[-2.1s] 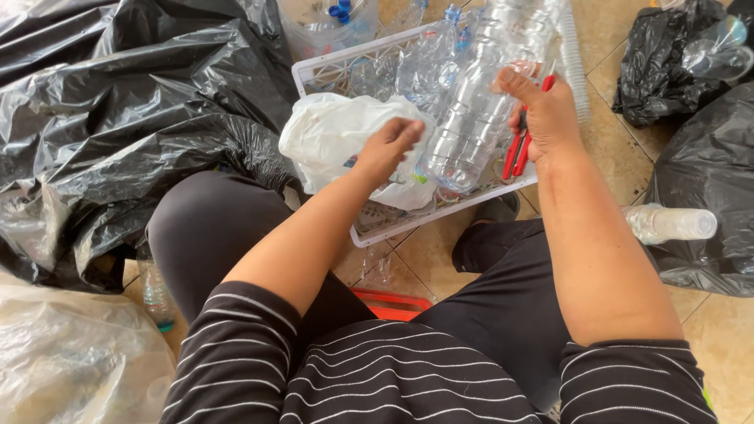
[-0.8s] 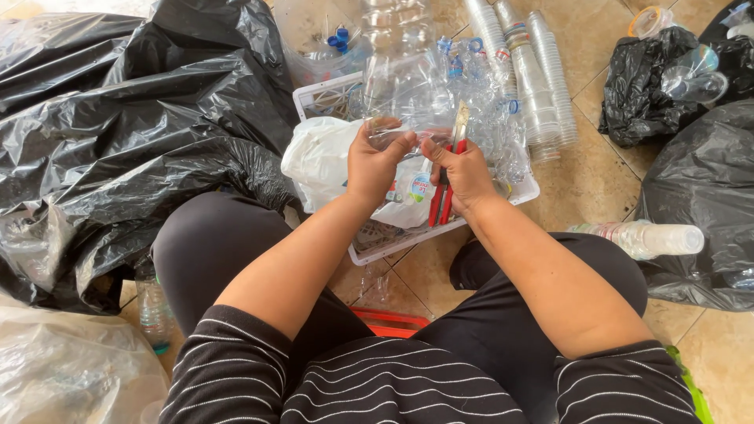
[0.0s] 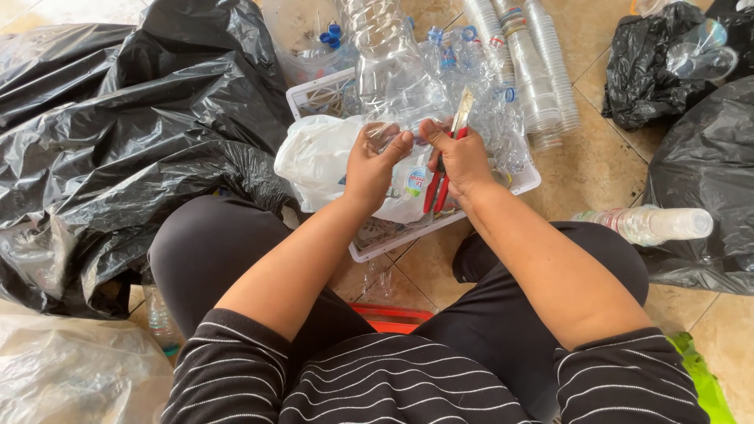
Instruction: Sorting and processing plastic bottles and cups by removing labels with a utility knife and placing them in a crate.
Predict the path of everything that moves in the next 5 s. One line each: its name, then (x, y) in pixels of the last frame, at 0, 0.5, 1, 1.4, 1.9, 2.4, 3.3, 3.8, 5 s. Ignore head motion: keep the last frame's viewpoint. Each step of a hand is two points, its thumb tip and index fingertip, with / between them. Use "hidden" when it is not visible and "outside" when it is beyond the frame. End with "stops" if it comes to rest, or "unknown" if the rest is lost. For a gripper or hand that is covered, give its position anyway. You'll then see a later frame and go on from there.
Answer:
red utility knife: (449, 151) (450, 159) (458, 151) (462, 142) (462, 150) (471, 139) (441, 146) (439, 145) (436, 150)
large clear plastic bottle: (392, 65) (389, 66) (401, 81) (395, 84) (391, 86) (401, 92) (378, 81) (376, 80) (378, 86)
left hand: (409, 131)/(393, 128) (398, 124)/(383, 110) (406, 137)/(391, 121) (399, 138)/(392, 128) (401, 138)/(385, 123) (408, 149)/(389, 123) (398, 141)/(377, 116) (398, 142)/(375, 116) (397, 142)/(374, 123)
right hand: (423, 124)/(436, 137) (428, 120)/(432, 130) (420, 145)/(434, 144) (420, 149)/(426, 122) (429, 140)/(436, 133) (436, 132)/(442, 120) (404, 152)/(412, 136) (401, 151)/(409, 136) (399, 152)/(408, 141)

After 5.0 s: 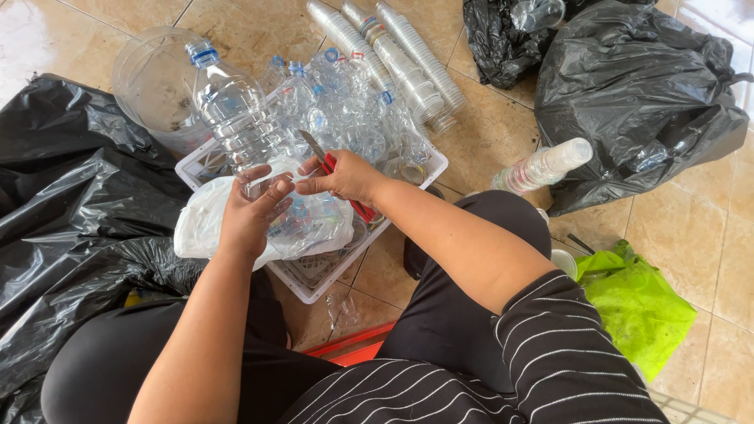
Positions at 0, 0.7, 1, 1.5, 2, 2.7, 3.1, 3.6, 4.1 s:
red utility knife: (335, 172) (329, 164) (330, 166) (350, 160) (350, 154) (345, 156) stops
large clear plastic bottle: (250, 135) (257, 141) (263, 145) (291, 154) (300, 152) (302, 167) (292, 167) (302, 173) (304, 178)
left hand: (287, 181)/(264, 169) (290, 183)/(271, 177) (288, 184)/(275, 182) (304, 187)/(294, 180) (311, 181)/(304, 175) (289, 165)/(283, 158) (287, 163)/(276, 150) (300, 169)/(288, 156) (295, 168)/(290, 168)
right hand: (297, 188)/(307, 173) (301, 187)/(312, 175) (303, 183)/(317, 178) (314, 167)/(319, 155) (313, 164)/(317, 152) (310, 175)/(324, 162) (308, 178)/(316, 162) (311, 175)/(314, 156) (308, 173)/(313, 163)

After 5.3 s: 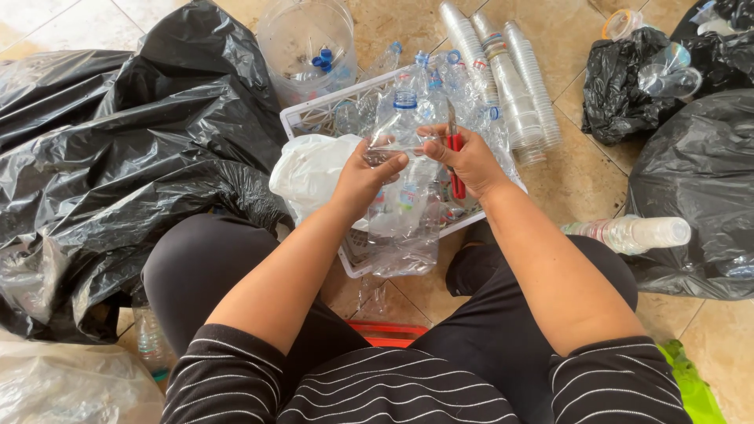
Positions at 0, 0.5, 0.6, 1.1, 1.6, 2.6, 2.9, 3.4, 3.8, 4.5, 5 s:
red utility knife: (455, 148) (448, 147) (446, 148) (452, 145) (449, 142) (437, 164) (438, 160) (432, 167) (432, 175) (456, 164) (452, 180)
large clear plastic bottle: (403, 183) (403, 184) (403, 189) (408, 187) (399, 188) (395, 144) (397, 151) (381, 140) (356, 119) (414, 124) (401, 121)
left hand: (406, 158)/(390, 141) (398, 150)/(387, 132) (398, 147)/(390, 141) (405, 157)/(385, 142) (407, 159)/(392, 145) (382, 137)/(371, 129) (395, 155)/(386, 159) (383, 150)/(376, 155) (362, 141)/(362, 146) (411, 188)/(399, 182) (407, 180)/(395, 177)
right hand: (417, 147)/(421, 132) (415, 158)/(420, 143) (409, 155)/(418, 148) (411, 138)/(429, 145) (410, 144)/(427, 135) (401, 154)/(410, 157) (403, 160)/(415, 162) (396, 170)/(405, 169) (396, 165)/(403, 171) (431, 132)/(439, 148) (427, 140)/(431, 160)

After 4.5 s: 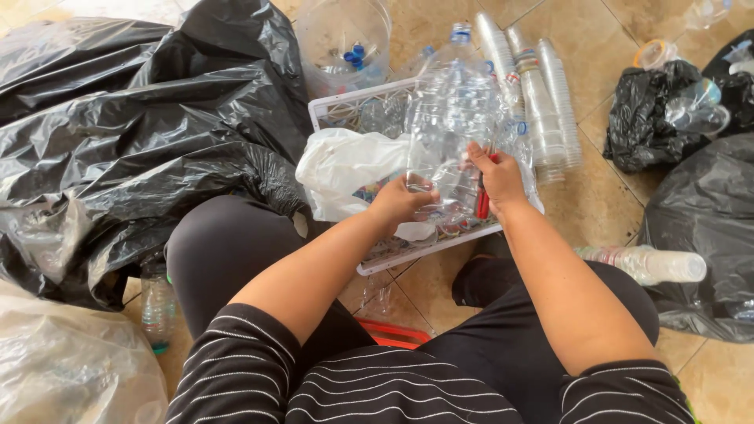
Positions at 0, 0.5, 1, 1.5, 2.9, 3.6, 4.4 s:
red utility knife: (488, 177) (482, 192) (462, 205) (453, 158) (492, 165) (494, 185) (445, 169)
large clear plastic bottle: (450, 132) (438, 127) (422, 118) (434, 98) (459, 113) stops
small clear water bottle: hidden hidden hidden hidden (141, 287) (214, 252) (113, 281)
teal and white bottle label: hidden hidden hidden hidden hidden (223, 249) (166, 282)
left hand: (439, 195)/(427, 187) (436, 187)/(423, 182) (413, 160)/(391, 155) (397, 136)/(382, 133) (157, 202)/(158, 189) (255, 256)/(225, 269) (168, 306)/(145, 254)
right hand: (468, 142)/(472, 159) (463, 150)/(462, 170) (444, 159)/(448, 173) (445, 101)/(457, 115) (474, 150)/(465, 152) (476, 176)/(471, 176) (421, 163)/(412, 161)

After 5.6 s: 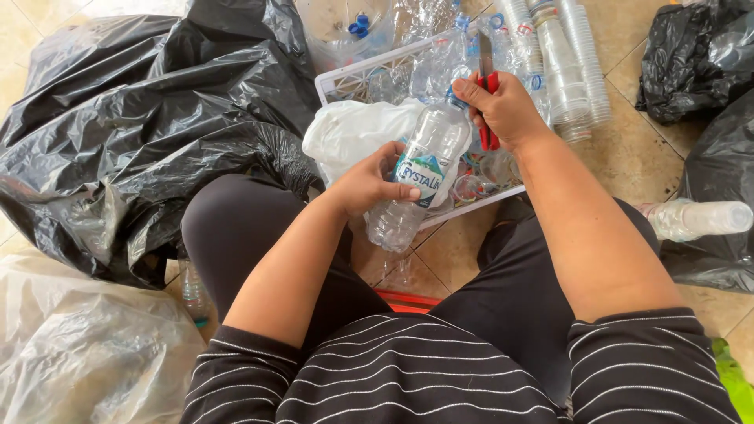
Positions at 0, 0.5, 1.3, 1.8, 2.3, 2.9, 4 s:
red utility knife: (487, 92) (479, 92) (409, 20) (442, 169) (436, 172) (434, 185) (450, 169)
small clear water bottle: (422, 171) (415, 172) (383, 161) (381, 126) (385, 122) (348, 107) (387, 133)
blue bottle cap: (458, 94) (447, 94) (350, 17) hidden hidden hidden hidden
teal and white bottle label: (421, 177) (413, 178) (392, 157) (393, 134) (395, 134) (365, 123) (395, 134)
left hand: (410, 196)/(412, 152) (420, 184)/(414, 152) (400, 142)/(380, 149) (389, 127)/(378, 108) (398, 136)/(373, 104) (367, 117)/(338, 93) (388, 123)/(383, 116)
right hand: (458, 84)/(465, 92) (453, 90)/(446, 89) outside (430, 131)/(415, 125) (432, 137)/(414, 122) (424, 162)/(407, 144) (443, 132)/(427, 112)

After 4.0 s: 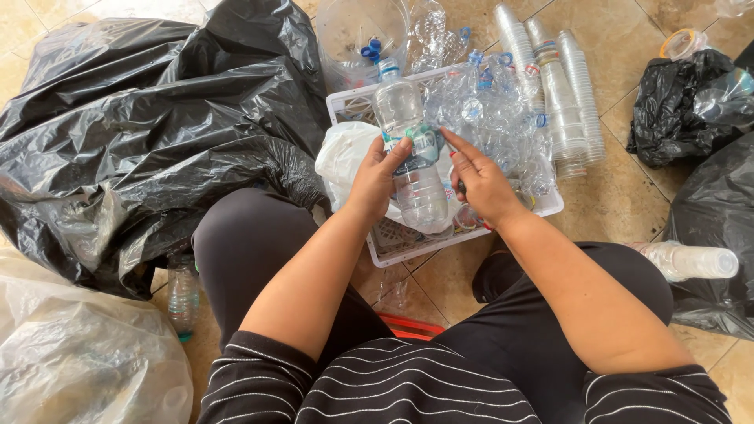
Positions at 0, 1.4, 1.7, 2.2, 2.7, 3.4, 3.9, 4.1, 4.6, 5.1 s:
red utility knife: (462, 188) (469, 166) (467, 159) (470, 156) (463, 160) (475, 146) (475, 155) (447, 166) (428, 179) (446, 166)
small clear water bottle: (409, 148) (417, 156) (413, 152) (413, 152) (419, 154) (422, 148) (356, 111) (357, 109) (350, 102) (384, 92)
teal and white bottle label: (411, 150) (438, 171) (437, 176) (434, 171) (433, 176) (429, 169) (427, 179) (419, 189) (407, 191) (407, 191)
left hand: (406, 138)/(400, 131) (427, 166)/(402, 152) (438, 174)/(410, 146) (432, 175)/(410, 151) (435, 199)/(399, 141) (411, 199)/(394, 157) (385, 151)/(345, 119) (389, 150)/(345, 120) (390, 136)/(349, 121) (417, 167)/(388, 137)
right hand: (458, 152)/(444, 131) (440, 171)/(447, 161) (438, 166)/(447, 157) (442, 161)/(451, 153) (437, 168)/(442, 160) (453, 164)/(455, 156) (460, 170)/(463, 162) (442, 182)/(445, 176) (397, 162)/(398, 162) (418, 158)/(423, 154)

